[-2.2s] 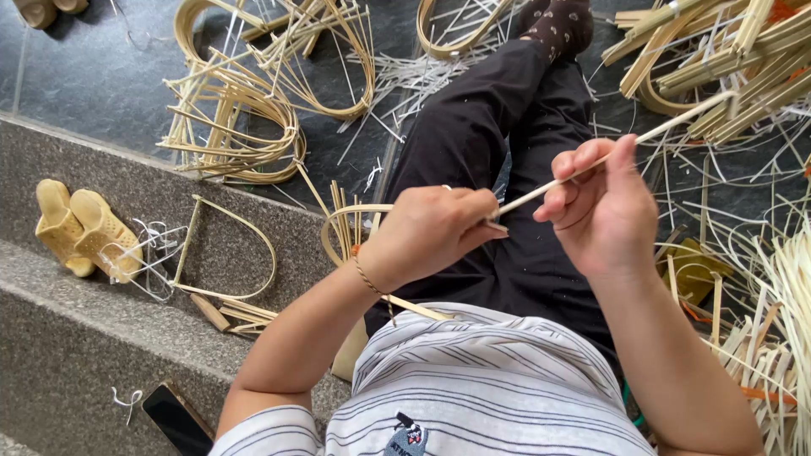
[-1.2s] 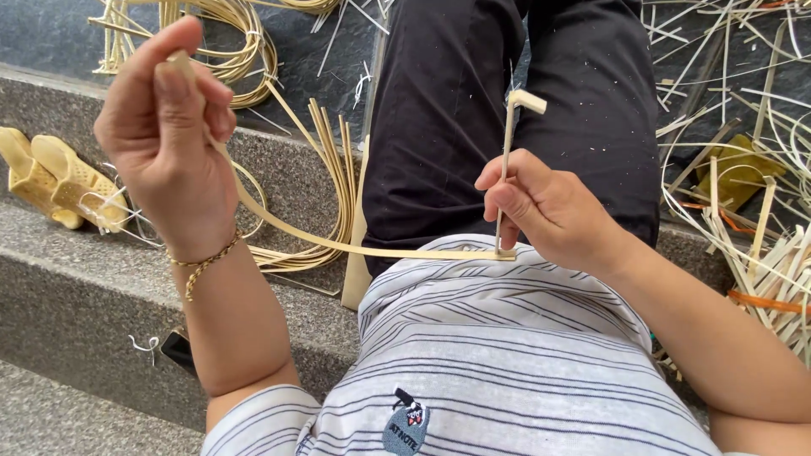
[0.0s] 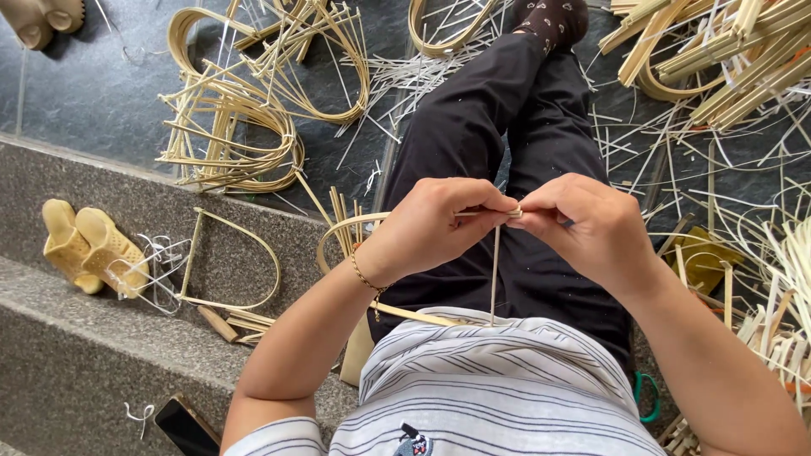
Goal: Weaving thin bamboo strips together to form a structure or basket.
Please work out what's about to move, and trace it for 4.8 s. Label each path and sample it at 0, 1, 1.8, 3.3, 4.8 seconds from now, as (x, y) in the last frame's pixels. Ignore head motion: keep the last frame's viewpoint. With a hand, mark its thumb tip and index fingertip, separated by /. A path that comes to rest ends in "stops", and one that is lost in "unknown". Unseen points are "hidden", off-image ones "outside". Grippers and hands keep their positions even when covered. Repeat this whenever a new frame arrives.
short bamboo stick with bent ends: (494, 270) (483, 270) (478, 269) (482, 271) (475, 268)
long curved bamboo strip: (322, 251) (420, 300) (443, 320) (314, 251) (321, 240)
thin pale binding strip: hidden hidden hidden (548, 178) (660, 154)
left hand: (501, 218)/(512, 206) (469, 211)/(475, 199) (464, 205)/(467, 192) (494, 214)/(497, 205) (477, 222)/(485, 206)
right hand: (513, 223)/(527, 206) (508, 226)/(506, 216) (797, 254)/(794, 262) (776, 123)/(761, 122) outside

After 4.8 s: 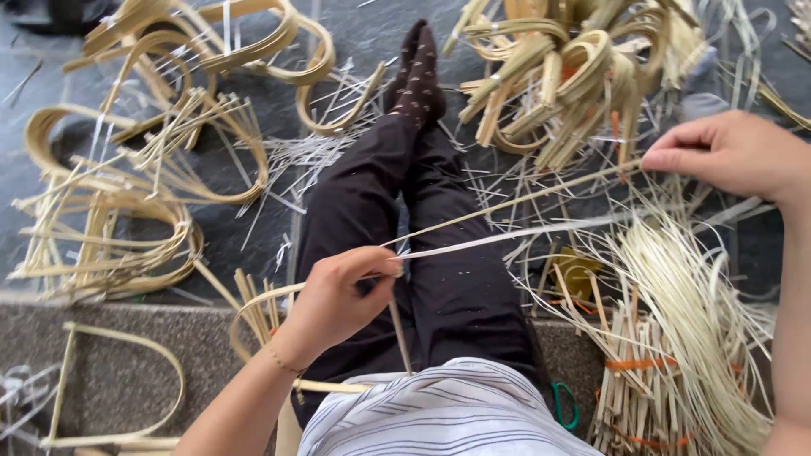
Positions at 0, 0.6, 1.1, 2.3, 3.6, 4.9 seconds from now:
short bamboo stick with bent ends: (398, 324) (389, 319) (399, 307) (404, 316) (397, 319) (395, 324)
long curved bamboo strip: (234, 332) (255, 306) (251, 316) (243, 339) (226, 345) (220, 350)
thin pale binding strip: (520, 200) (587, 184) (442, 121) (527, 170) (512, 326) (423, 214)
left hand: (391, 281)/(395, 265) (366, 267)/(366, 259) (376, 252)/(377, 241) (389, 260)/(392, 253) (406, 267)/(402, 254) (399, 273)/(400, 267)
right hand: (648, 165)/(651, 168) outside outside (766, 242)/(758, 227) (438, 267)/(441, 260) (417, 238)/(406, 236)

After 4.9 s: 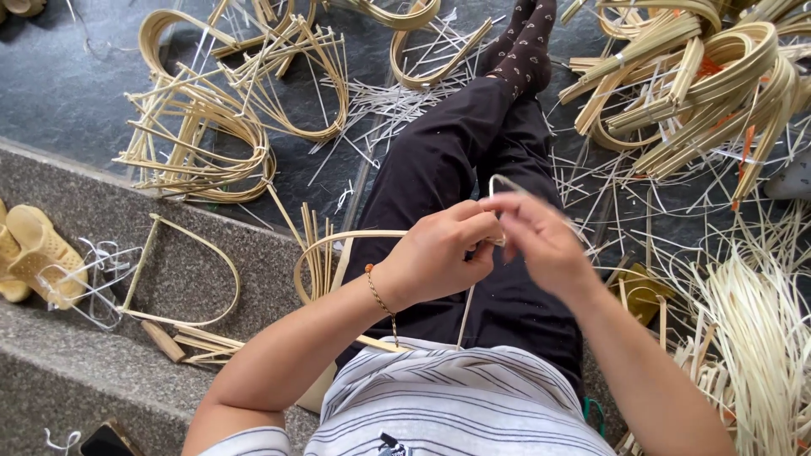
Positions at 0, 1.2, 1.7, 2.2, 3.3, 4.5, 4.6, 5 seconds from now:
short bamboo stick with bent ends: (469, 298) (486, 301) (477, 300) (465, 293) (483, 304) (468, 314) (473, 320) (462, 301)
long curved bamboo strip: (298, 274) (310, 269) (297, 276) (299, 266) (298, 290) (283, 299) (292, 293) (319, 339)
thin pale binding strip: (526, 193) (616, 228) (532, 174) (530, 175) (515, 269) (536, 306) (521, 322) (615, 186)
left hand: (486, 247)/(490, 242) (521, 259)/(501, 254) (511, 277)/(498, 250) (482, 262)/(465, 247) (501, 278)/(498, 270) (475, 296)/(476, 284) (474, 300)/(480, 287) (468, 266)/(468, 258)
right hand: (508, 217)/(495, 212) (531, 224)/(525, 231) (477, 251)/(486, 267) (475, 252)/(491, 272) (517, 242)/(528, 244) (472, 275)/(465, 277) (464, 299)/(463, 291) (687, 97)/(687, 89)

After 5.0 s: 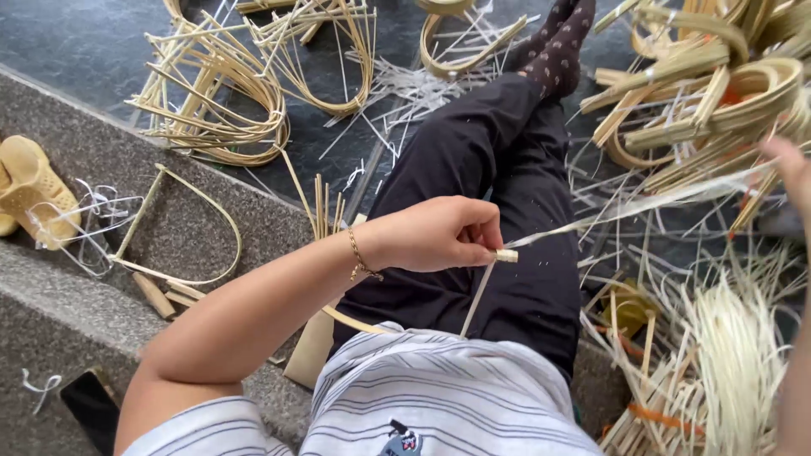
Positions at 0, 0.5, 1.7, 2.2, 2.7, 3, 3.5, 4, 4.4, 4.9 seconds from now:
short bamboo stick with bent ends: (479, 294) (475, 284) (487, 300) (501, 295) (493, 284) (486, 283) (485, 283) (484, 285) (489, 288) (504, 304)
long curved bamboo strip: (329, 310) (324, 302) (385, 258) (400, 273) (343, 312) (335, 310) (335, 305) (332, 314) (322, 249) (326, 246)
thin pale binding strip: (646, 204) (597, 151) (577, 134) (668, 212) (693, 293) (646, 242) (573, 266) (554, 279) (582, 228) (555, 183)
left hand: (491, 261)/(491, 253) (484, 244)/(484, 237) (499, 231)/(492, 225) (506, 236)/(511, 236) (501, 223)/(500, 222) (505, 229)/(500, 227) (498, 236)/(502, 228) (499, 238)/(504, 229) (515, 250)/(508, 231) (526, 265)/(543, 246)
right hand: (726, 130)/(727, 122) (487, 259)/(468, 262) (482, 262)/(481, 254) (804, 276)/(781, 297) unknown

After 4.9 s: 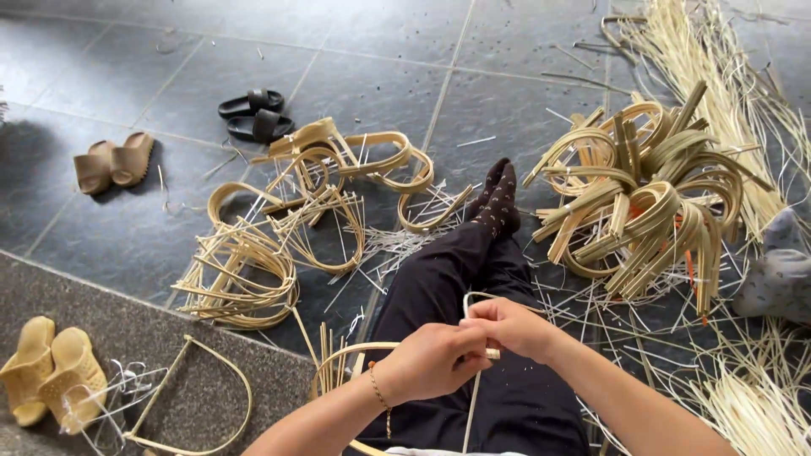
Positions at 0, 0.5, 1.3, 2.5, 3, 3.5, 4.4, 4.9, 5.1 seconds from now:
short bamboo stick with bent ends: (473, 403) (470, 420) (462, 398) (443, 404) (484, 379) (508, 338) (425, 259) (493, 396) (484, 388)
long curved bamboo strip: (317, 377) outside (318, 389) (296, 403) (314, 441) (326, 435) (311, 390) (375, 403) (366, 402)
thin pale binding strip: (488, 295) (465, 297) (522, 383) (518, 323) (495, 300) (505, 335) (546, 311) (455, 354) (426, 337)
left hand: (481, 363)/(488, 344) (464, 358)/(466, 352) (456, 359)/(462, 347) (445, 357)/(436, 348) (428, 327)/(443, 333) (429, 330)/(435, 322) (359, 264)/(350, 273) (417, 361)/(412, 347) (415, 360)/(409, 338)
right hand: (464, 324)/(473, 337) (464, 422)/(465, 407) (478, 317)/(477, 346) (598, 287)/(591, 286) (489, 323)/(466, 314) (445, 389)/(437, 377) (635, 306)/(619, 307) (429, 331)/(416, 333) (437, 335)/(435, 343)

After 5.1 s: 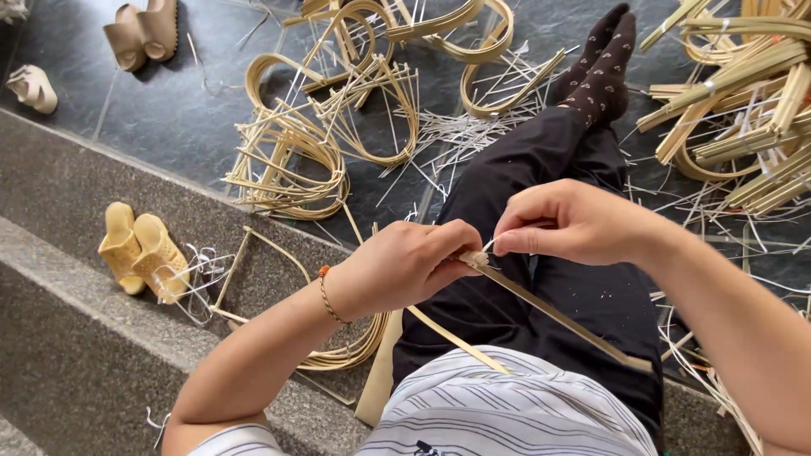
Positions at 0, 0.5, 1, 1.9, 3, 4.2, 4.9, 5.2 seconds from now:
short bamboo stick with bent ends: (558, 315) (572, 270) (554, 217) (585, 299) (611, 268) (618, 243) (637, 298) (620, 321)
long curved bamboo strip: (412, 309) (392, 294) (371, 298) (427, 296) (402, 294) (404, 293) (415, 294) (420, 301)
thin pale binding strip: (490, 244) (699, 188) (800, 204) (538, 221) (582, 291) (590, 301) (532, 303) (579, 229)
left hand: (474, 270)/(469, 245) (484, 240)/(489, 229) (490, 220)/(487, 211) (496, 253)/(502, 234) (520, 245)/(509, 234) (521, 244)/(514, 235) (530, 262)/(528, 252) (518, 295)/(511, 284)
right hand: (504, 243)/(499, 251) (534, 230)/(529, 221) (570, 243)/(589, 243) (565, 212)/(567, 204) (617, 315)/(625, 298) (612, 349)/(621, 337) (538, 338)/(519, 328) (601, 221)/(587, 217)

